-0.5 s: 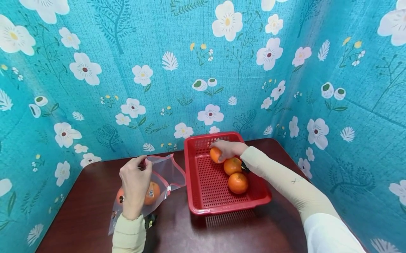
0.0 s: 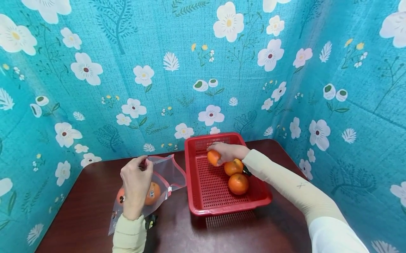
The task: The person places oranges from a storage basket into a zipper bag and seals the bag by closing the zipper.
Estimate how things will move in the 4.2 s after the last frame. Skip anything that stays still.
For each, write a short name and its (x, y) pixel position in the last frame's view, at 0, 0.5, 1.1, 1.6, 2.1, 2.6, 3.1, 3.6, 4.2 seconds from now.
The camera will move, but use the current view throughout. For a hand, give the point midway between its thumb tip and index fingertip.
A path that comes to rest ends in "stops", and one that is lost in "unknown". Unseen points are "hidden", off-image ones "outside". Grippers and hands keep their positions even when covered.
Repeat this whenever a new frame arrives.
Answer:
orange: hidden hidden (206, 161) (203, 163) (200, 166) (195, 165) (188, 168) (182, 172) (176, 173)

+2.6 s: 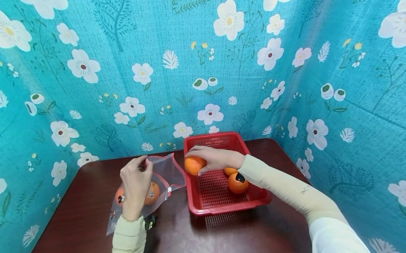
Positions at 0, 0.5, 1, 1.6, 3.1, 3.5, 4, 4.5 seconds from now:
orange: (195, 164) (188, 167) (182, 171) (176, 172) (168, 183) stops
right hand: (195, 167) (188, 170) (182, 174) (179, 175) (180, 173) (200, 164) (221, 166) (232, 167)

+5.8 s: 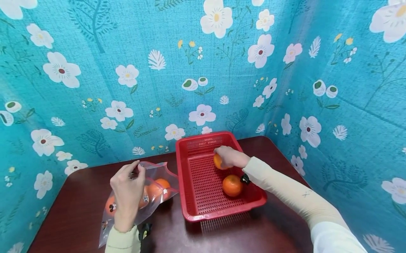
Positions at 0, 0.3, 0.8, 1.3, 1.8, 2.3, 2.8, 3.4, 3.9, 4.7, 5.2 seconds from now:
orange: (221, 161) (218, 161) (215, 160) (210, 159) (207, 159) (199, 163) (194, 165) (187, 170) (184, 173) (174, 179) (169, 186)
right hand: (221, 162) (218, 161) (214, 161) (209, 159) (208, 160) (199, 165) (194, 166) (189, 172) (185, 175) (176, 182) (172, 188)

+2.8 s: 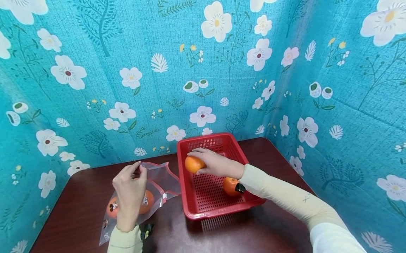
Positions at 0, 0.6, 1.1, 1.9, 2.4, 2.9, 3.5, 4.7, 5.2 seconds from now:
orange: (195, 164) (189, 168) (186, 171) (176, 176) (171, 183) (169, 185) (168, 187) stops
right hand: (195, 166) (190, 171) (186, 173) (178, 180) (174, 187) (171, 189) (169, 192) stops

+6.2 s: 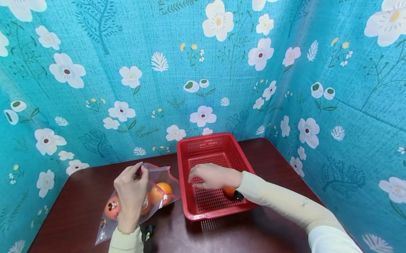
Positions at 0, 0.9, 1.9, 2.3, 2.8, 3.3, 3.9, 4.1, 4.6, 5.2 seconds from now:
orange: (232, 187) (235, 187) (227, 181) (227, 181) (227, 183) (226, 182) (218, 178) (213, 176) (204, 177) (194, 178)
right hand: (194, 189) (223, 189) (223, 184) (222, 184) (224, 186) (224, 186) (216, 180) (211, 179) (202, 181) (193, 181)

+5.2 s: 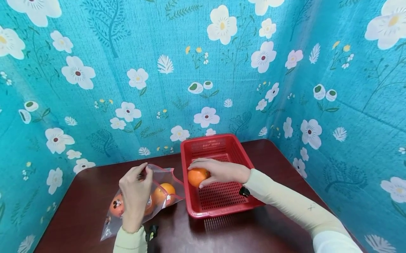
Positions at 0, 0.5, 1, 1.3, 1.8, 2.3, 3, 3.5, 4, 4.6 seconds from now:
orange: (199, 176) (194, 178) (189, 178) (186, 179) (181, 182) (174, 184) (164, 185) (163, 193) stops
right hand: (197, 180) (193, 181) (188, 182) (185, 182) (180, 185) (174, 188) (163, 191) (163, 186) (171, 174) (165, 175)

